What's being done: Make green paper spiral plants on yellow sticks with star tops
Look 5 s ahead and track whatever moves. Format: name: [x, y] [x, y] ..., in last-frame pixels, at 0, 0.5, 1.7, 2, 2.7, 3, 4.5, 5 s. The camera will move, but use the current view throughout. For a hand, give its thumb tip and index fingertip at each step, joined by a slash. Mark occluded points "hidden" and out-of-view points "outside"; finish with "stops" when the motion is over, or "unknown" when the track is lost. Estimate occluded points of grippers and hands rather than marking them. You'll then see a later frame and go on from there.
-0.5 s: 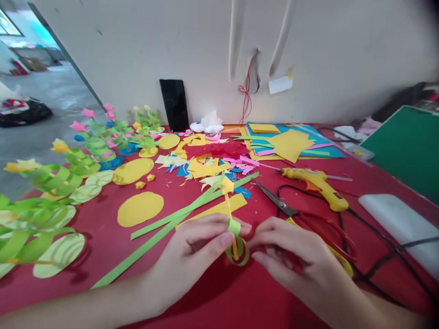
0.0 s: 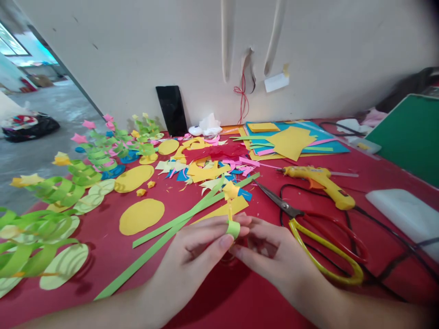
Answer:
yellow stick with star top: [230, 216] [245, 206] [250, 209] [249, 210] [243, 212] [235, 221] [230, 233] [229, 235]
curled green paper strip: [233, 230] [243, 268] [217, 262] [214, 262] [206, 262] [205, 257] [206, 231] [207, 230]
left hand: [233, 235]/[253, 223] [227, 237]/[235, 240] [231, 240]/[236, 250] [233, 240]/[235, 250] [225, 239]/[228, 251] [222, 233]/[224, 245] [220, 227]/[215, 236] [218, 229]/[211, 238]
right hand: [229, 247]/[228, 248] [241, 240]/[241, 245] [241, 244]/[243, 259] [240, 243]/[241, 258] [238, 246]/[243, 256] [235, 256]/[244, 270] [238, 265]/[242, 277] [241, 267]/[239, 278]

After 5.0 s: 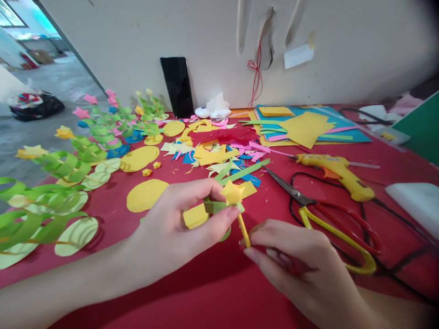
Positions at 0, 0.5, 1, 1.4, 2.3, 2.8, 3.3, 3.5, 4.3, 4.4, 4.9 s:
yellow stick with star top: [240, 218] [239, 218] [237, 218] [237, 219] [238, 217] [247, 194] [260, 194] [258, 198] [258, 207] [258, 207] [255, 213]
curled green paper strip: [218, 210] [218, 209] [234, 221] [234, 219] [225, 210] [238, 202] [253, 193] [257, 202] [257, 206] [257, 207] [253, 209]
left hand: [229, 210]/[223, 219] [230, 207]/[225, 219] [228, 206]/[228, 206] [228, 205]/[228, 212] [228, 208]/[231, 203] [184, 159]/[196, 182] [229, 199]/[231, 195] [229, 202]/[230, 201] [224, 201]/[227, 208] [224, 202]/[227, 208] [227, 210]/[233, 215]
right hand: [251, 249]/[249, 260] [252, 252]/[249, 260] [251, 255]/[246, 261] [250, 254]/[244, 258] [248, 250]/[247, 253] [291, 200]/[284, 201] [299, 190]/[289, 190] [301, 197]/[291, 195] [310, 215]/[295, 211] [312, 215]/[296, 212] [295, 220]/[284, 214]

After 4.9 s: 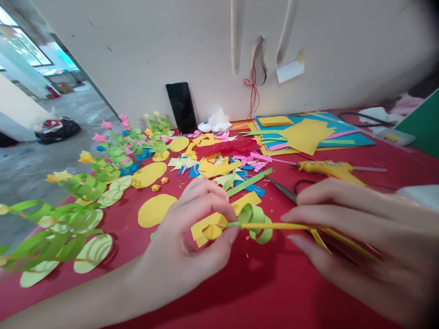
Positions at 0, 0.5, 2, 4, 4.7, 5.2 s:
yellow stick with star top: [257, 226] [252, 244] [269, 186] [266, 242] [268, 236] [265, 174]
curled green paper strip: [255, 222] [248, 216] [272, 188] [282, 209] [270, 205] [258, 186]
left hand: [232, 224]/[237, 229] [228, 248]/[245, 247] outside/[261, 312] [245, 235]/[243, 237] [238, 233]/[246, 236] [247, 225]/[250, 231]
right hand: [297, 232]/[285, 227] [304, 251]/[286, 247] [298, 195]/[292, 191] unknown

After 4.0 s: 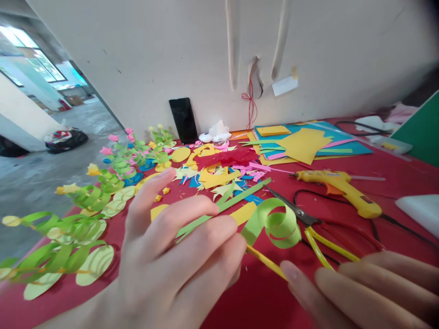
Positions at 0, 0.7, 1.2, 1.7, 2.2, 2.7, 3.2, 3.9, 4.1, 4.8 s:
yellow stick with star top: [259, 257] [262, 251] [260, 187] [269, 204] [272, 217] [273, 211] [274, 204] [269, 219] [268, 221] [261, 226]
curled green paper strip: [274, 224] [264, 219] [253, 199] [247, 224] [252, 226] [257, 228] [266, 234] [256, 238] [257, 239] [257, 245]
left hand: [239, 249]/[238, 251] [233, 247]/[240, 250] [242, 239]/[245, 244] [235, 211]/[236, 192] [245, 220]/[244, 205] [259, 247]/[256, 252] [263, 263]/[259, 266] [266, 255]/[258, 258] [267, 258]/[262, 259] [265, 252]/[267, 254]

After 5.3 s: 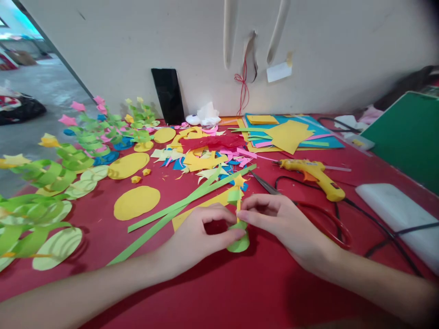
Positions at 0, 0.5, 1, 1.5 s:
yellow hot glue gun: [315, 173] [315, 173] [314, 172] [323, 164]
left hand: [243, 230]/[243, 232] [241, 227]/[240, 235] [240, 226]/[232, 236] [241, 224]/[232, 235]
right hand: [237, 215]/[240, 217] [240, 214]/[241, 212] [319, 187]/[326, 184] [324, 173]/[327, 174]

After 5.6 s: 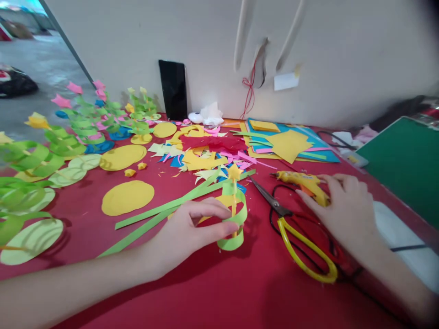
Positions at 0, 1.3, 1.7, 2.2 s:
yellow stick with star top: [234, 201] [245, 200] [247, 198] [246, 195]
curled green paper strip: [233, 218] [236, 226] [237, 225] [242, 225]
left hand: [239, 225]/[234, 235] [240, 238]/[227, 229] [240, 238]/[229, 231] [239, 242]/[252, 253]

